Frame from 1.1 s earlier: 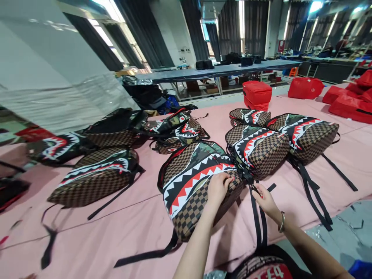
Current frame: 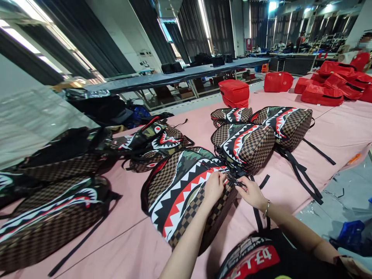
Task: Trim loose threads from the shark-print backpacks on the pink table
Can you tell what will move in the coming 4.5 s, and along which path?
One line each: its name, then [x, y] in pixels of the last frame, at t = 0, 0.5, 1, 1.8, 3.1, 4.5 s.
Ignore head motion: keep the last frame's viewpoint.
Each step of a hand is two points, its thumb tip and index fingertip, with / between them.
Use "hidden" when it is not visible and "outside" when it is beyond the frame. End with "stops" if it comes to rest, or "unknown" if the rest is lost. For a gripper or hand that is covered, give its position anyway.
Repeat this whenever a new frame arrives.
thread snips with red ribbon: [239, 184] [239, 180] [238, 181] [236, 182] [227, 197] [232, 175]
left hand: [223, 175]/[223, 180] [222, 172]/[225, 179] [228, 174]/[227, 178] [227, 175]/[226, 180] [215, 194]/[218, 192] [218, 208]/[210, 195]

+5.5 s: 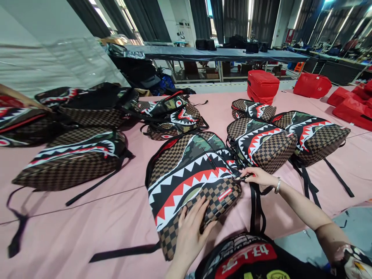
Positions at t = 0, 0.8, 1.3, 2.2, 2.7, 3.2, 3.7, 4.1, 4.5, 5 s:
brown checkered shark-print backpack: [191, 188] [189, 189] [189, 191] [187, 192] [187, 194] [183, 199] [183, 238] [176, 236] [175, 228] [169, 229]
thread snips with red ribbon: [242, 177] [242, 178] [237, 183] [233, 187] [230, 187] [228, 196] [205, 182] [177, 181] [153, 177] [143, 173]
left hand: [213, 220]/[210, 202] [212, 223]/[209, 204] [211, 222]/[209, 205] [211, 222]/[209, 204] [211, 223]/[209, 205] [205, 235]/[205, 219] outside/[193, 275] [151, 191]/[153, 189] [147, 182]/[154, 182] [142, 182]/[148, 186]
right hand: [245, 180]/[241, 178] [242, 182]/[239, 182] [238, 185]/[234, 186] [233, 189]/[231, 189] [230, 189]/[228, 190] [227, 197]/[224, 196] [204, 185]/[204, 180] [176, 183]/[177, 178] [155, 178]/[158, 174] [145, 177]/[150, 176]

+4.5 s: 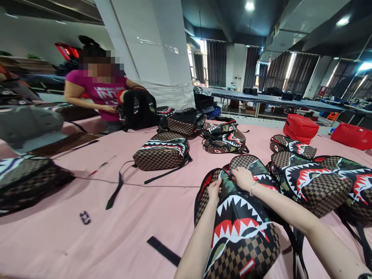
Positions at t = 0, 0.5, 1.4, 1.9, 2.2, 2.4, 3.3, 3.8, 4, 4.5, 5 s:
brown checkered shark-print backpack: [237, 226] [232, 225] [231, 230] [208, 226] [187, 224] [183, 227] stops
thread snips with red ribbon: [232, 175] [223, 171] [275, 229] [196, 276] outside outside [173, 268] [170, 271] [170, 256] [166, 269] [163, 268]
left hand: [222, 179]/[221, 182] [220, 177]/[220, 183] [195, 273]/[192, 265] unknown
right hand: [235, 176]/[235, 175] [225, 174]/[225, 175] [268, 222]/[262, 227] [207, 252]/[194, 235] outside outside outside/[169, 278] outside/[165, 268] [176, 256]/[177, 250] [169, 267]/[174, 262] [162, 274]/[166, 267]

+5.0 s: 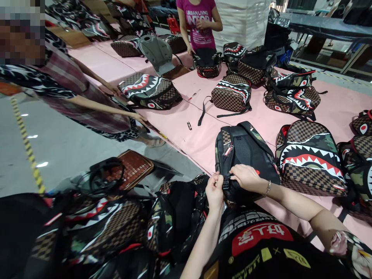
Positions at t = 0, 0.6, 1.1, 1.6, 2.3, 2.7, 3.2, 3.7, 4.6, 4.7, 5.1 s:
thread snips with red ribbon: [231, 175] [229, 165] [220, 165] [224, 172] [220, 175] [221, 175] [221, 176] [228, 165] [223, 175] [224, 174] [226, 170]
left hand: [222, 176]/[223, 180] [213, 180]/[213, 173] [216, 181]/[210, 176] [213, 181]/[216, 179] [216, 180]/[218, 179] [216, 180]/[218, 182] [218, 180]/[221, 180] [217, 180]/[221, 178] [220, 181]/[222, 178] [220, 182]/[220, 178] [221, 208]/[212, 196]
right hand: [231, 178]/[232, 175] [222, 170]/[228, 171] [217, 168]/[220, 166] [225, 174]/[225, 172] [224, 175]/[223, 173] [223, 176]/[222, 173] [223, 177]/[222, 175] [227, 170]/[226, 167] [226, 174]/[225, 174] [227, 173]/[225, 172] [221, 172]/[225, 174]

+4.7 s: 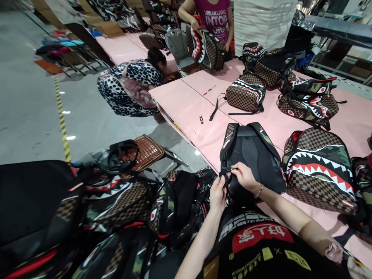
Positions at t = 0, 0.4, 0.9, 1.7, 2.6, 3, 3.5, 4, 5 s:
thread snips with red ribbon: [230, 170] [232, 167] [238, 176] [244, 189] [243, 189] [249, 179] [242, 185] [237, 190] [229, 178]
left hand: [226, 178]/[227, 174] [225, 203]/[217, 190] [190, 208]/[193, 212] [239, 193]/[239, 202] [235, 194]/[238, 195] [242, 201]/[245, 197] [232, 197]/[230, 191] [231, 198]/[228, 194] [213, 176]/[211, 170]
right hand: [233, 170]/[232, 170] [228, 169]/[231, 172] [234, 177]/[236, 174] [246, 192]/[244, 189] [248, 189]/[245, 188] [240, 184]/[241, 184] [243, 189]/[241, 184] [242, 191]/[241, 190] [226, 180]/[224, 179]

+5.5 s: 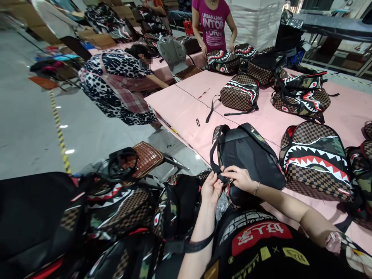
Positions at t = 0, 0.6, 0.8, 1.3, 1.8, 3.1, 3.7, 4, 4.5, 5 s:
thread snips with red ribbon: [226, 175] [228, 172] [231, 168] [231, 170] [233, 167] [236, 176] [241, 175] [234, 178] [237, 174] [234, 179]
left hand: [218, 175]/[218, 169] [223, 174]/[216, 167] [223, 176]/[225, 175] [232, 181]/[229, 178] [227, 181]/[228, 178] [232, 182]/[231, 180] [230, 180]/[230, 177] stops
right hand: [231, 177]/[222, 175] [226, 175]/[229, 177] [226, 174]/[233, 175] [226, 169]/[233, 174] [227, 168]/[229, 175] [239, 178]/[239, 179] [235, 179]/[237, 173] [237, 178]/[232, 177] [235, 174]/[234, 175] [235, 177]/[232, 178]

